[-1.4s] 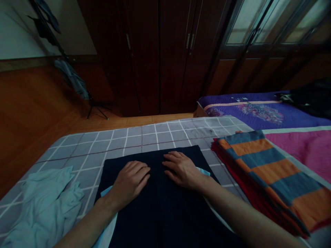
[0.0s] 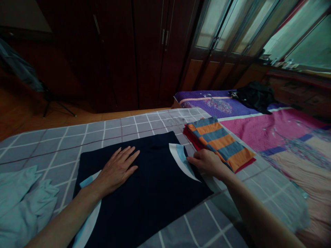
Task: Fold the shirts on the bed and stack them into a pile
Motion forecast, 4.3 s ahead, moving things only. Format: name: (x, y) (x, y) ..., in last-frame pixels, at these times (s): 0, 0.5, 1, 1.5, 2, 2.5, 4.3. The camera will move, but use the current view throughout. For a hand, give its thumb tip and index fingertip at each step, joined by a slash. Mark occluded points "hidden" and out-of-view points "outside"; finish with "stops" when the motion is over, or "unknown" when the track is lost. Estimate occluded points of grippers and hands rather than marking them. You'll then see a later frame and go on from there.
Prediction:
navy shirt with white and blue trim: (141, 183) (142, 183) (143, 185) (145, 180) stops
left hand: (137, 167)/(141, 152) (137, 166)/(140, 153) (105, 149)/(108, 140) (87, 169)/(83, 175) (98, 168)/(96, 166) (119, 178)/(120, 157) (85, 207)/(91, 186)
right hand: (188, 157)/(195, 165) (195, 170)/(201, 178) (184, 169)/(185, 165) outside/(88, 209) unknown

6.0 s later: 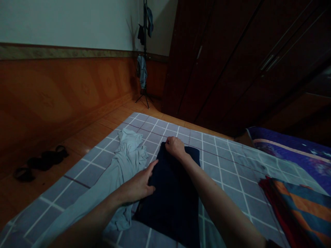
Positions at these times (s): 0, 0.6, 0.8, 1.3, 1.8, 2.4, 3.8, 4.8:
navy shirt with white and blue trim: (173, 189) (175, 190) (178, 190) (179, 191) (180, 191) (176, 193) (180, 192) (180, 191)
right hand: (165, 143)/(168, 143) (175, 156)/(176, 146) (180, 164)/(182, 152) (182, 164)/(184, 151) outside/(181, 230) outside/(185, 227) (197, 247)/(191, 242) outside/(194, 243)

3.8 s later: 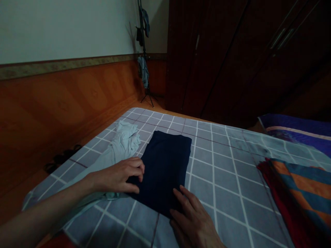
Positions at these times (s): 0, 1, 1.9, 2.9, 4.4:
left hand: (140, 190)/(141, 184) (130, 195)/(137, 188) (156, 142)/(151, 143) (156, 135)/(155, 135) (159, 141)/(158, 131)
right hand: (176, 216)/(171, 212) (180, 220)/(172, 212) (175, 222)/(169, 221) (173, 218)/(170, 220) (189, 205)/(185, 187)

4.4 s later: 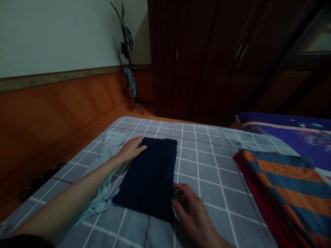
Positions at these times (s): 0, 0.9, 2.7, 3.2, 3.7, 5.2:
navy shirt with white and blue trim: (153, 174) (161, 186) outside outside outside hidden
left hand: (147, 146)/(146, 137) (172, 149)/(172, 147) (306, 170)/(313, 157) (249, 189)/(252, 173) (234, 183)/(237, 173) (265, 156)/(272, 157)
right hand: (175, 200)/(171, 185) (177, 207)/(183, 208) unknown

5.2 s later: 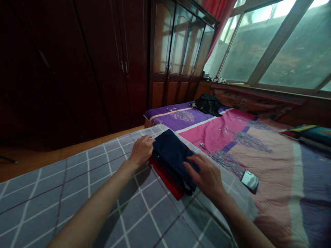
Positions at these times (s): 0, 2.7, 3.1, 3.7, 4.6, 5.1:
navy shirt with white and blue trim: (174, 156) (152, 164) stops

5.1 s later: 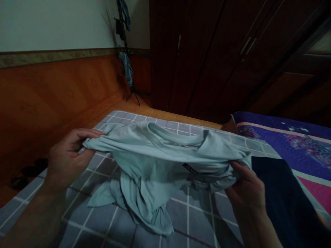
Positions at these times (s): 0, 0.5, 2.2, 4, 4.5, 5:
pale gray-green T-shirt: (155, 169) (148, 183) (164, 172) hidden hidden (165, 183)
left hand: (105, 142)/(103, 139) (128, 151)/(128, 148) (112, 143)/(110, 147) unknown
right hand: (228, 160)/(227, 155) (195, 164)/(197, 149) (215, 193)/(212, 186) unknown

